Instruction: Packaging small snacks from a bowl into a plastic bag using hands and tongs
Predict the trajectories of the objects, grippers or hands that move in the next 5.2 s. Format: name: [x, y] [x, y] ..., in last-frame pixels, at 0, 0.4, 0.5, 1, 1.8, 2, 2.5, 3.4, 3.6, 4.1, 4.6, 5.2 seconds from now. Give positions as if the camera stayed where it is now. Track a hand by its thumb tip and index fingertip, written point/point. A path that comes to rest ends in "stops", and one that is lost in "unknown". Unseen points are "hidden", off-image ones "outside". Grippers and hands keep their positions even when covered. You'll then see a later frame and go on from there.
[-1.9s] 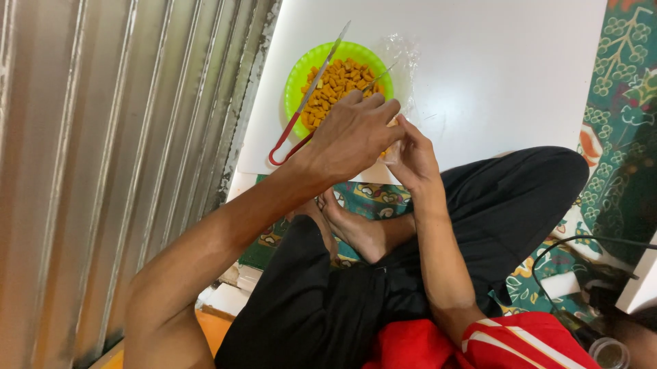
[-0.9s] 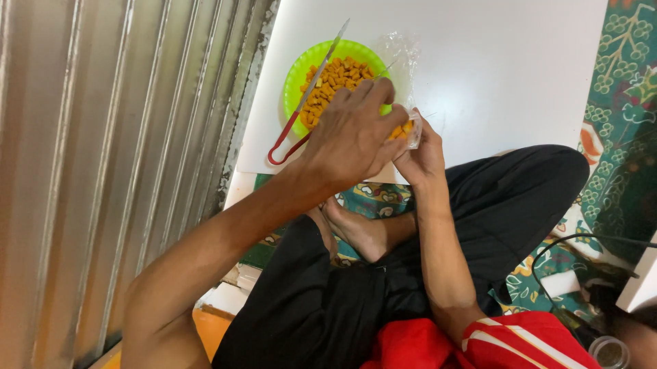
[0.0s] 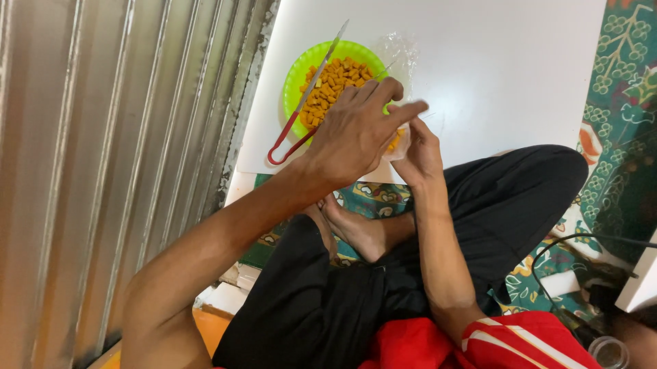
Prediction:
red-handled metal tongs: [305, 99] [305, 99] [305, 99] [305, 99] [305, 99] [320, 102] stops
small clear plastic bag of snacks: [397, 140] [394, 143] [395, 142] [402, 143] [417, 130] [420, 128] [412, 130] [409, 129] [409, 129] [412, 128] stops
left hand: [396, 130]/[411, 116] [396, 141]/[403, 127] [393, 139]/[398, 122] [402, 135]/[402, 125] [362, 106]/[356, 79] [330, 109]/[310, 73] [330, 113]/[309, 78] [331, 120]/[317, 73] stops
right hand: [411, 111]/[392, 107] [404, 116]/[391, 120] [403, 113]/[388, 115] [410, 112]/[394, 110] [418, 112]/[394, 108] [421, 114]/[400, 107] [421, 112]/[399, 107] [417, 113]/[397, 107] [418, 113]/[397, 108] [420, 112]/[400, 107] [429, 112]/[406, 102] [428, 119]/[406, 100]

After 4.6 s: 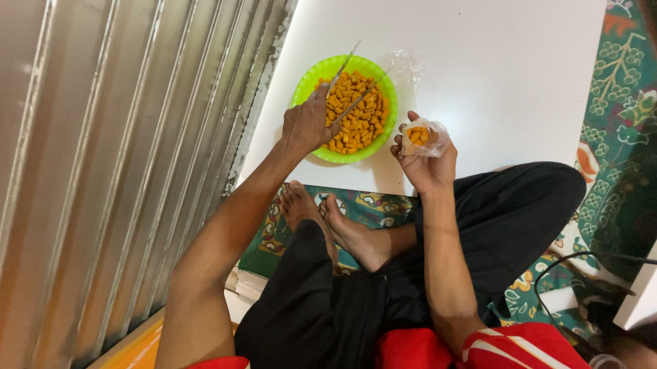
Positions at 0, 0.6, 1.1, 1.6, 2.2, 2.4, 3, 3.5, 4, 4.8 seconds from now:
small clear plastic bag of snacks: [422, 137] [418, 136] [418, 137] [417, 137] [411, 135] [410, 135] [405, 137] [396, 140] [402, 142] [417, 131]
left hand: [336, 127]/[326, 88] [336, 128]/[326, 88] [336, 126]/[327, 87] [336, 126]/[327, 87] [348, 128]/[325, 82] [356, 124]/[324, 80] [414, 115]/[401, 85] [396, 122]/[390, 118] [405, 127]/[406, 103] [413, 162]/[406, 149]
right hand: [433, 125]/[411, 115] [433, 132]/[411, 113] [433, 130]/[411, 114] [431, 129]/[410, 114] [424, 128]/[402, 115] [424, 127]/[400, 115] [418, 132]/[405, 122] [414, 132]/[398, 118] [416, 130]/[397, 118] [425, 124]/[409, 119]

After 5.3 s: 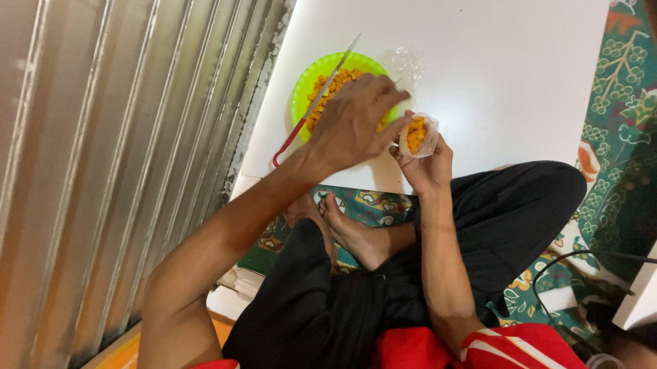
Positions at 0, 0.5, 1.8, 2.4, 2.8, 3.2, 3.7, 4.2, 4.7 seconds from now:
red-handled metal tongs: [313, 109] [313, 109] [350, 106] [356, 105] [356, 88] [403, 92] [367, 112] [337, 116] [338, 118]
left hand: [407, 120]/[408, 100] [346, 128]/[322, 78] [343, 123]/[323, 93] [338, 120]/[325, 93] [324, 114]/[317, 99] [350, 104]/[328, 111] [330, 115]/[317, 95] [319, 119]/[308, 98] [312, 117]/[308, 118]

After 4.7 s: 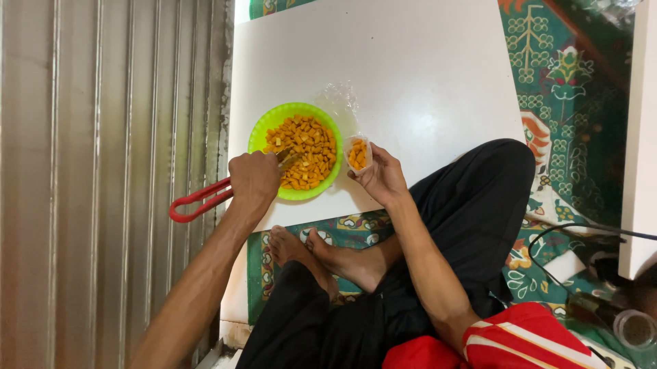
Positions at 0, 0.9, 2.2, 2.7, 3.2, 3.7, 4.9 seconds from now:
red-handled metal tongs: [236, 183] [240, 184] [232, 194] [246, 185] [249, 179] [233, 181] [217, 186]
small clear plastic bag of snacks: [358, 154] [358, 154] [348, 158] [352, 151] [351, 152] [346, 152] [345, 151]
left hand: [268, 169]/[266, 170] [270, 170]/[270, 165] [299, 175]/[299, 155] [294, 183]/[279, 163] [283, 170]/[282, 172] [270, 167]/[271, 175] [283, 166]/[285, 151]

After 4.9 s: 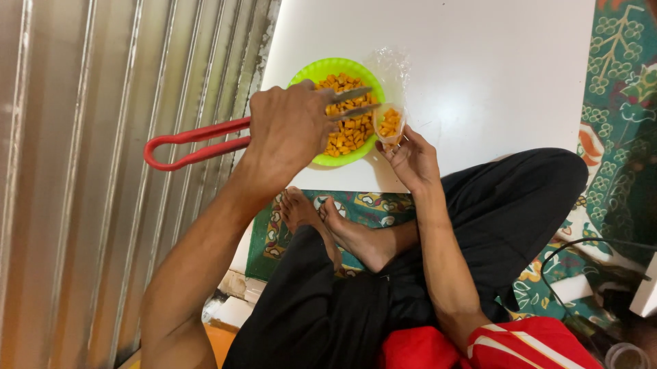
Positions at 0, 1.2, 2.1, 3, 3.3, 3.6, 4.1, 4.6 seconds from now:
red-handled metal tongs: [262, 129] [257, 122] [289, 133] [312, 112] stops
small clear plastic bag of snacks: [388, 123] [393, 123] [392, 127] [406, 109] [403, 96] [404, 117] [403, 120] [401, 125]
left hand: [328, 124]/[332, 108] [305, 115]/[304, 117] [358, 129]/[358, 103] [362, 93]/[359, 88] [381, 119]/[372, 103] [387, 132]/[379, 119] [386, 130]/[381, 122] [379, 121]/[383, 129]
right hand: [407, 125]/[393, 122] [410, 124]/[397, 121] [407, 125]/[393, 121] [417, 127]/[416, 91] [412, 123]/[419, 97] [417, 127]/[420, 103] stops

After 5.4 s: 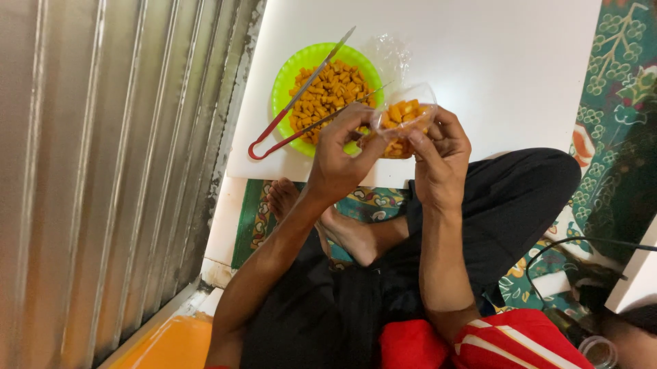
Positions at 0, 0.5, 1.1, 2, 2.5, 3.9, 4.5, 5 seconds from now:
small clear plastic bag of snacks: [403, 123] [399, 131] [396, 130] [396, 136] [393, 136] [383, 146] [404, 135] [404, 137]
left hand: [392, 128]/[382, 131] [382, 129]/[381, 133] [389, 136]/[390, 131] [383, 132]/[382, 117] [392, 143]/[382, 114] [383, 135]/[375, 132] [391, 143]/[381, 110] [408, 158]/[396, 120]
right hand: [414, 131]/[424, 108] [408, 133]/[417, 118] [411, 135]/[414, 115] [415, 125]/[417, 120] [420, 126]/[421, 121] [387, 141]/[386, 122] [423, 125]/[414, 126] [430, 125]/[432, 123]

